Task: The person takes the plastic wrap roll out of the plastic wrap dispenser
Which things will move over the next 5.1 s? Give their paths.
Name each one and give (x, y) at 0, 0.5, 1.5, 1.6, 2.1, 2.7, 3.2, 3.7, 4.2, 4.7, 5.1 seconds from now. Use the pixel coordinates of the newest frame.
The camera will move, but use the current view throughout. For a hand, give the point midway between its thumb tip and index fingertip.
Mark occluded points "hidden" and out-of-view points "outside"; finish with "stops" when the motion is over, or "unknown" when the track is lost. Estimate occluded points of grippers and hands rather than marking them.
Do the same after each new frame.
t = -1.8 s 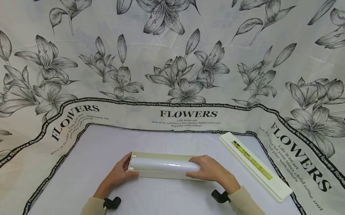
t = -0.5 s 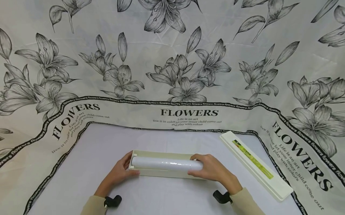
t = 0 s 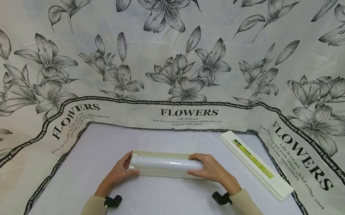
plastic wrap roll: (169, 164) (169, 164) (177, 159) (179, 159) (187, 155) (192, 154) (195, 153) (199, 152) (202, 151) (204, 151) (205, 151)
right hand: (193, 166) (193, 166) (202, 163) (204, 163) (211, 161) (216, 161) (218, 161) (222, 160) (224, 159) (225, 159) (227, 160)

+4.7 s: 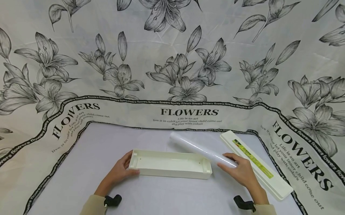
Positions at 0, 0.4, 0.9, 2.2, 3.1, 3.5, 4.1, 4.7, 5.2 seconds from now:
plastic wrap roll: (204, 150) (205, 151) (207, 150) (213, 150) (219, 151) (221, 152) (225, 153) (226, 154) (227, 156)
right hand: (225, 159) (227, 159) (228, 160) (234, 160) (240, 161) (242, 161) (245, 163) (246, 164) (247, 165)

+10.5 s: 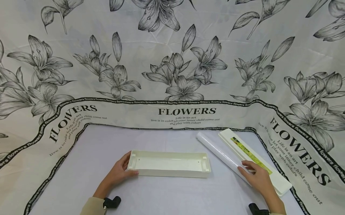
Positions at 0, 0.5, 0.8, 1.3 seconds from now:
right hand: (243, 164) (242, 161) (239, 160) (233, 159)

